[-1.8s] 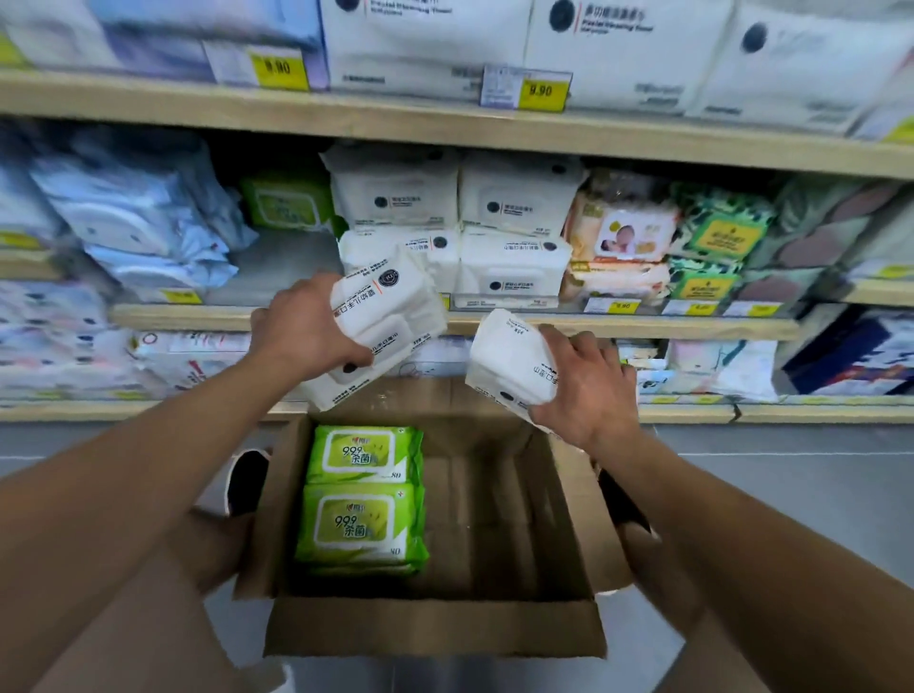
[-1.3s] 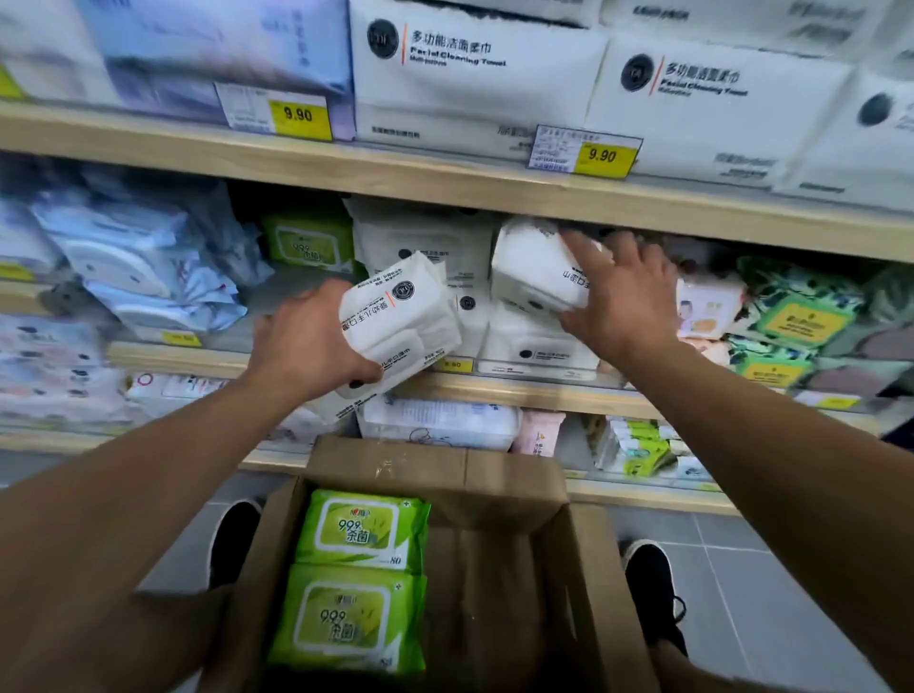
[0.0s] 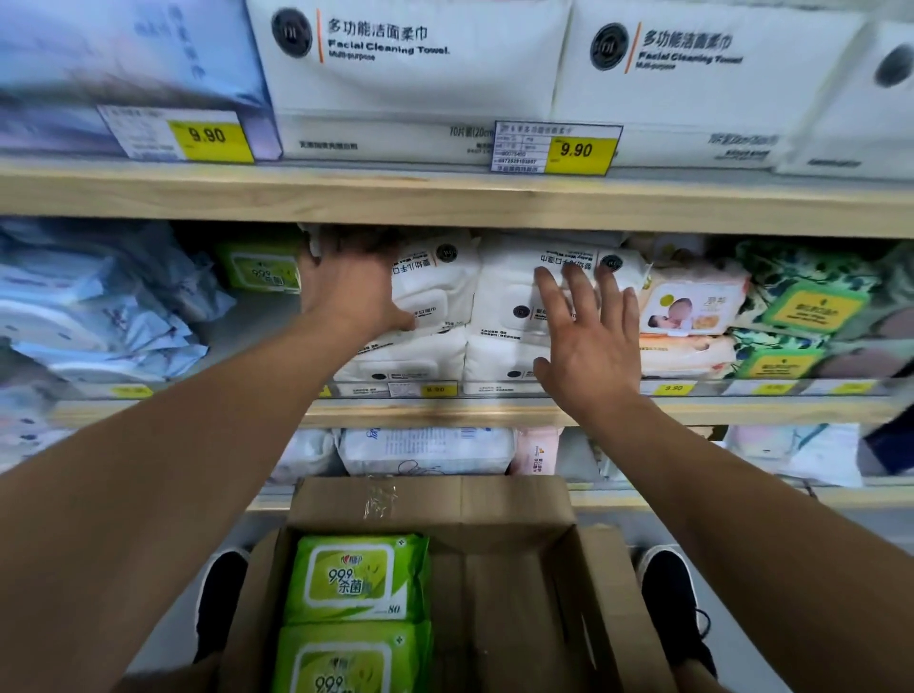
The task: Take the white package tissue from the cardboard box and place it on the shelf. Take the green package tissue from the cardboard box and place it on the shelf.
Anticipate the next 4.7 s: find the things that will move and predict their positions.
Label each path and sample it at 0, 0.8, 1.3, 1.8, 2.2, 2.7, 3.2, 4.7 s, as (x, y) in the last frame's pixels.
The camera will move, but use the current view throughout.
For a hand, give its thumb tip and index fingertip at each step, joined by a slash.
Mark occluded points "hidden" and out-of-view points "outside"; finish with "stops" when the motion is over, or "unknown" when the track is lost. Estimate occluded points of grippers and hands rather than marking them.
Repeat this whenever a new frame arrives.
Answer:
green wipes pack: (350, 663) (350, 663) (350, 663) (350, 685) outside outside (488, 670) (237, 412)
green wipes pack: (356, 577) (356, 577) (356, 577) (356, 577) (356, 577) (356, 580) (352, 606) (54, 531)
left hand: (419, 321)/(404, 235) (359, 591)/(351, 510) outside/(333, 630) outside/(336, 616) outside/(342, 690) (344, 618)/(346, 557) (366, 668)/(369, 583) (83, 570)/(39, 459)
right hand: (543, 354)/(548, 268) (412, 614)/(409, 512) outside/(387, 640) outside/(401, 628) outside/(367, 662) outside/(412, 644) outside/(501, 616) (229, 468)/(280, 388)

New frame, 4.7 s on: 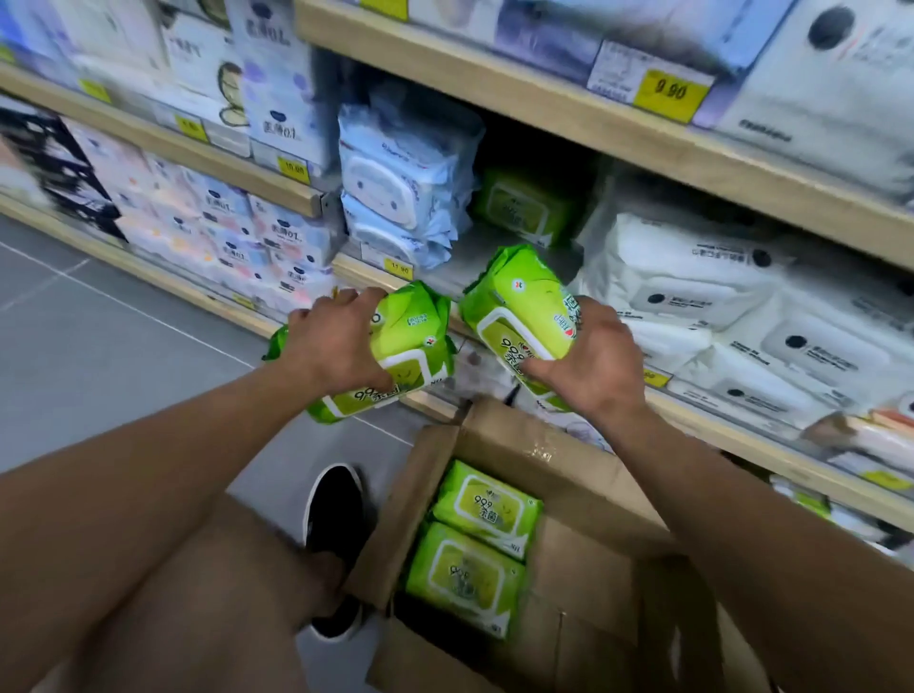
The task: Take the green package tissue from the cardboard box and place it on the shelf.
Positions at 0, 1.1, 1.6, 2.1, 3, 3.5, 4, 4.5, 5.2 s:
green wipes pack: (528, 321) (511, 261) (511, 283) stops
green wipes pack: (368, 351) (405, 265) (525, 218) (533, 217) (533, 201) stops
green wipes pack: (466, 577) (466, 577) (466, 577) (466, 577) (466, 577) (484, 577) (536, 623) (522, 629) (570, 623)
green wipes pack: (488, 509) (488, 509) (488, 509) (488, 509) (488, 509) (488, 509) (488, 509) (492, 511) (486, 543)
left hand: (395, 389)/(383, 295) (422, 305)/(424, 213) (527, 253)/(578, 175) (534, 238)/(574, 178) (501, 537)/(516, 478) (453, 597)/(474, 532) (513, 624)/(537, 585) (506, 531)/(512, 493) (502, 574)/(505, 504)
right hand: (518, 363)/(565, 317) (522, 313)/(529, 256) (610, 351)/(627, 282) (607, 350)/(626, 276) (552, 560)/(558, 499) (527, 615)/(531, 565) (546, 662)/(555, 594) (531, 674)/(542, 612) (581, 683)/(594, 614)

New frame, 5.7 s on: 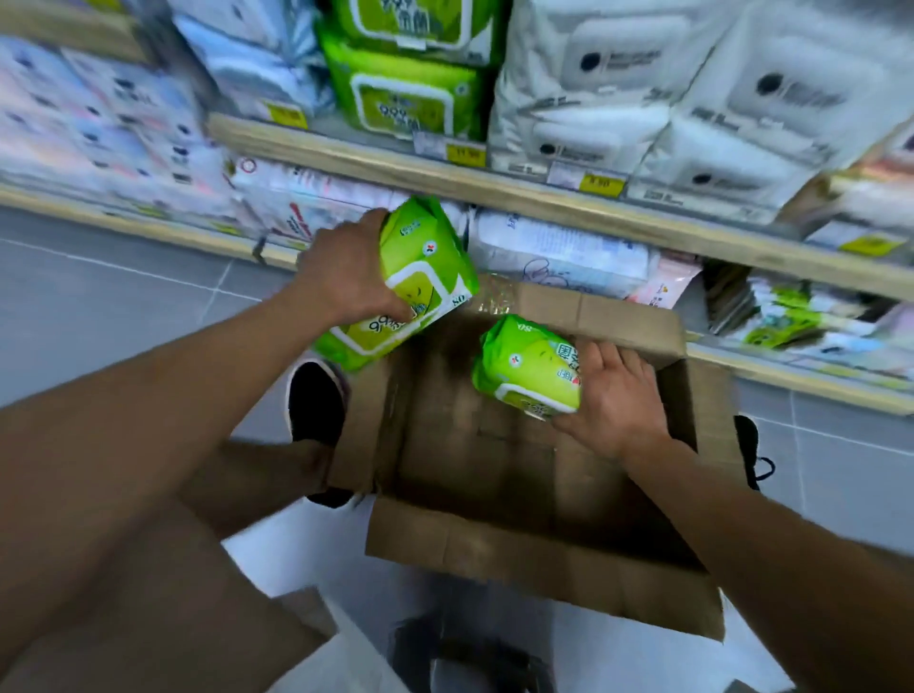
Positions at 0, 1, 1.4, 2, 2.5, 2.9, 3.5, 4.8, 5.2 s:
green wipes pack: (540, 367) (374, 56) (392, 46) (397, 77) (413, 87) stops
green wipes pack: (396, 286) (254, 170) (262, 168) (270, 164) (343, 19) outside outside outside outside
left hand: (412, 322)/(382, 229) (288, 191)/(226, 88) (291, 185)/(228, 84) (304, 185)/(254, 82) (375, 72)/outside (457, 26)/outside outside (345, 5)/outside outside
right hand: (551, 422)/(578, 351) (406, 114)/outside (423, 90)/outside (405, 119)/(407, 18) (501, 108)/(493, 20) (548, 125)/(562, 6) (457, 32)/outside outside (450, 28)/outside

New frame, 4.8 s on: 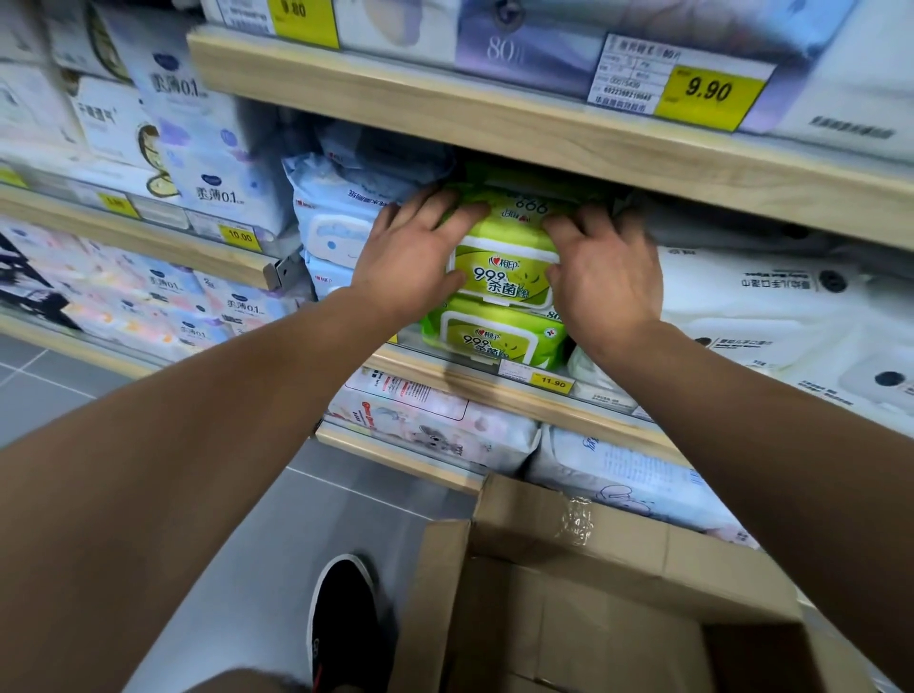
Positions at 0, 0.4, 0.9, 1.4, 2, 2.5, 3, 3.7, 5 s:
left hand: (462, 272)/(480, 202) (480, 276)/(496, 203) (770, 391)/(798, 296) (715, 357)/(800, 279) (717, 346)/(799, 276) (664, 384)/(758, 284) (752, 368)/(771, 278) (759, 350)/(780, 276) (894, 601)/(913, 561)
right hand: (572, 264)/(558, 220) (569, 312)/(576, 241) (841, 448)/(891, 368) (895, 401)/outside (877, 411)/outside (847, 435)/outside (840, 419)/outside (832, 398)/(890, 301) outside

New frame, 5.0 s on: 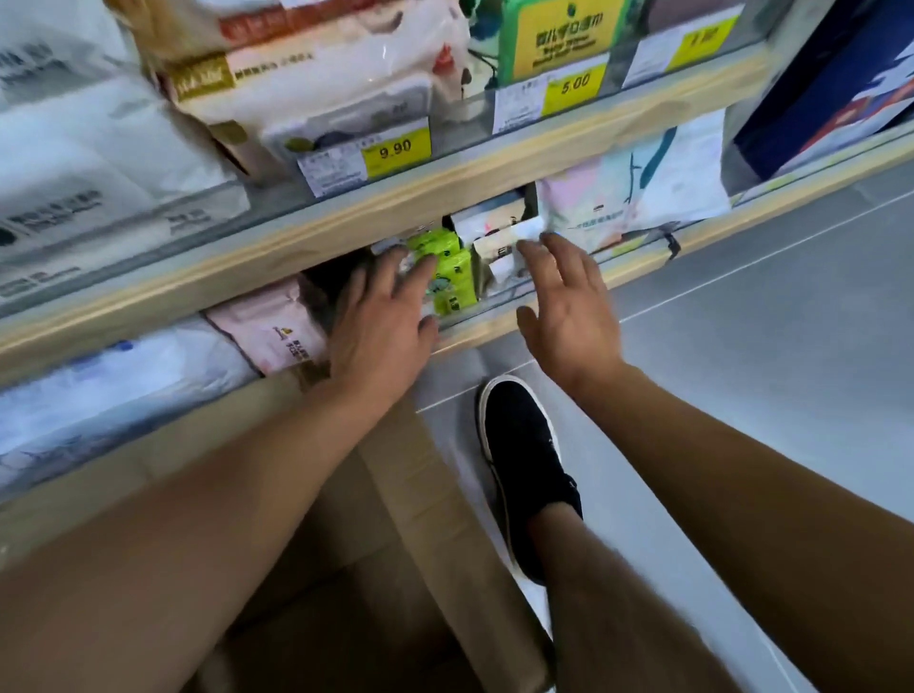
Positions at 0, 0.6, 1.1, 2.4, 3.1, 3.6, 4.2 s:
small green tissue packet: (443, 279) (446, 275) (441, 270) (429, 275) (426, 271) (440, 247) (441, 261)
small blue panda tissue packet: (511, 254) (500, 255) (504, 244) (503, 247) (503, 247) (512, 236) (508, 241)
left hand: (429, 317)/(427, 259) (431, 295)/(437, 244) (431, 316)/(436, 254) (412, 279)/(409, 267) (431, 327)/(409, 250) (491, 296)/(496, 231) (470, 326)/(473, 235)
right hand: (531, 310)/(528, 247) (517, 292)/(506, 232) (495, 315)/(499, 228) (444, 340)/(455, 254) (437, 342)/(445, 255) (514, 324)/(521, 248) (509, 330)/(504, 249)

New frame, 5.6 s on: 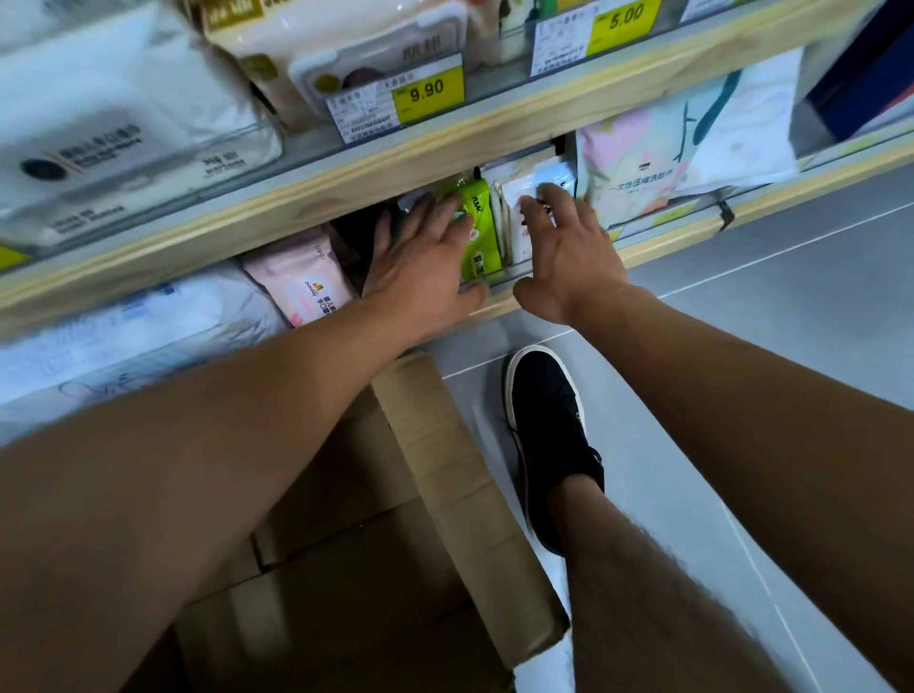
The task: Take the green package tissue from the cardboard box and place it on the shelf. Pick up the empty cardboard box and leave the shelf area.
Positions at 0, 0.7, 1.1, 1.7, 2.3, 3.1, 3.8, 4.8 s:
open cardboard box: (321, 536) (321, 536) (321, 536) (321, 536) (302, 540) (276, 574) outside hidden
left hand: (484, 282)/(468, 208) (377, 460)/(349, 338) outside/(49, 656) outside outside outside unknown
right hand: (521, 281)/(527, 193) (449, 469)/(441, 343) outside/(254, 608) (280, 626)/(322, 523) (345, 580)/(387, 468) (386, 601)/(358, 494) unknown

